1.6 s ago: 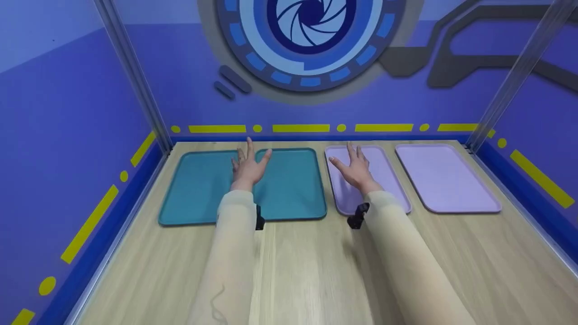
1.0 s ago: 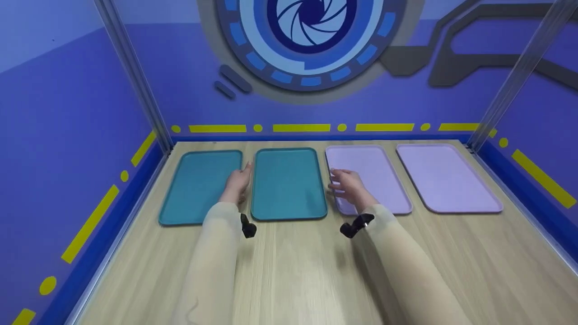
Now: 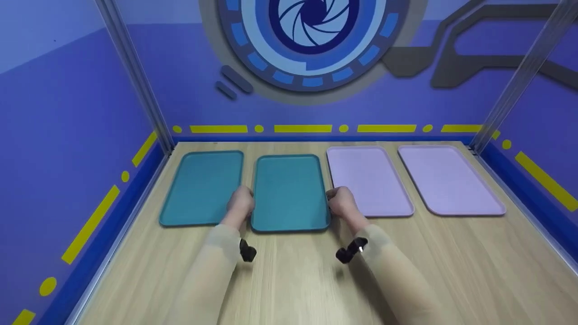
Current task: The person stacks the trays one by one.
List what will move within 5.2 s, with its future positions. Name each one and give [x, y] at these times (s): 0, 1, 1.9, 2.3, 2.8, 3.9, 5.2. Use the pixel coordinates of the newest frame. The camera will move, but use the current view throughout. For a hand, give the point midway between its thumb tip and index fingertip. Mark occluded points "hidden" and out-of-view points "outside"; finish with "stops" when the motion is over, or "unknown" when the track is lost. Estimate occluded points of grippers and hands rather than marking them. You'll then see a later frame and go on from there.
teal tray: [290, 191] [291, 210] stops
lilac tray: [368, 180] [368, 180] [368, 180] [368, 180] [368, 180] [368, 179] [309, 183]
left hand: [256, 201] [256, 225] [256, 227] [256, 226] [256, 227] [256, 227] [269, 199]
right hand: [332, 204] [336, 223] [338, 217] [359, 203] [393, 191] [405, 194] [353, 199]

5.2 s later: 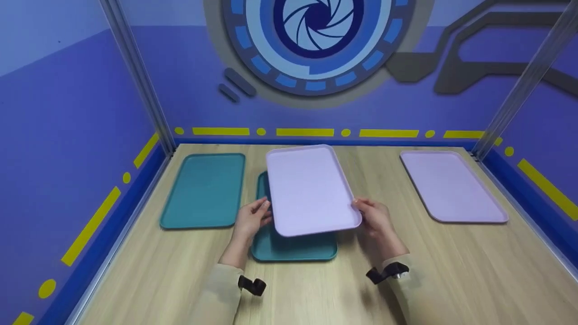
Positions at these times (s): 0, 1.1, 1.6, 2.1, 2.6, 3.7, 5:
lilac tray: [311, 188] [293, 207] [293, 209] stops
left hand: [270, 203] [258, 219] [260, 221] [259, 224] [259, 223] [257, 220] [173, 212]
right hand: [355, 204] [334, 225] [335, 227] [334, 231] [335, 227] stops

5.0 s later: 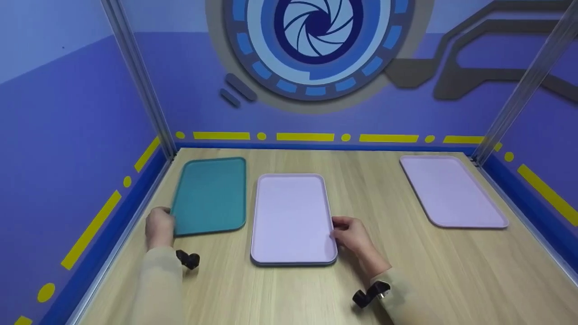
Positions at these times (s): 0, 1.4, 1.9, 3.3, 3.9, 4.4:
teal tray: [210, 194] [213, 184] [239, 185] [290, 203] [293, 212] [292, 215]
left hand: [174, 217] [178, 206] [202, 207] [254, 219] [256, 228] [256, 230]

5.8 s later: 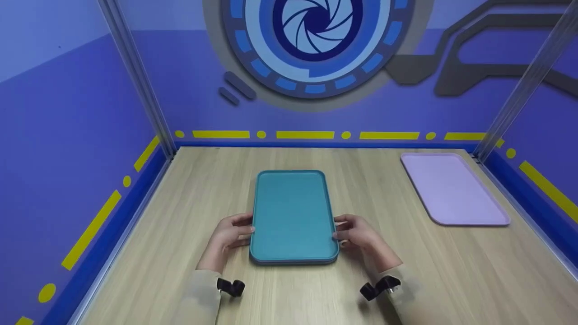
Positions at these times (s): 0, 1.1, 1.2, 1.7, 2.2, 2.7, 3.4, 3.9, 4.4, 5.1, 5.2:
lilac tray: [452, 188] [452, 188] [452, 188] [452, 188] [445, 194] [425, 202] [398, 211] stops
right hand: [335, 231] [425, 194] [430, 195] [426, 203] [415, 208] [393, 216] [364, 229] [362, 232] [399, 210] [438, 221] [436, 223]

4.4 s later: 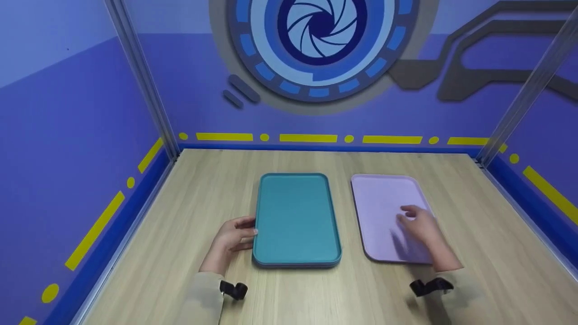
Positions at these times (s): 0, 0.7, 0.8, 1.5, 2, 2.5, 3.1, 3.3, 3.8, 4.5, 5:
lilac tray: [398, 217] [398, 217] [398, 217] [399, 215] [399, 214] [398, 212] [378, 201] [366, 199] [335, 201] [302, 204] [297, 210]
left hand: [261, 228] [261, 227] [260, 227] [261, 228] [261, 228] [261, 228] [261, 228] [261, 227] [260, 211] [266, 215] [261, 221]
right hand: [402, 214] [441, 226] [440, 228] [436, 224] [434, 219] [437, 219] [418, 209] [407, 206] [375, 205] [344, 212] [338, 218]

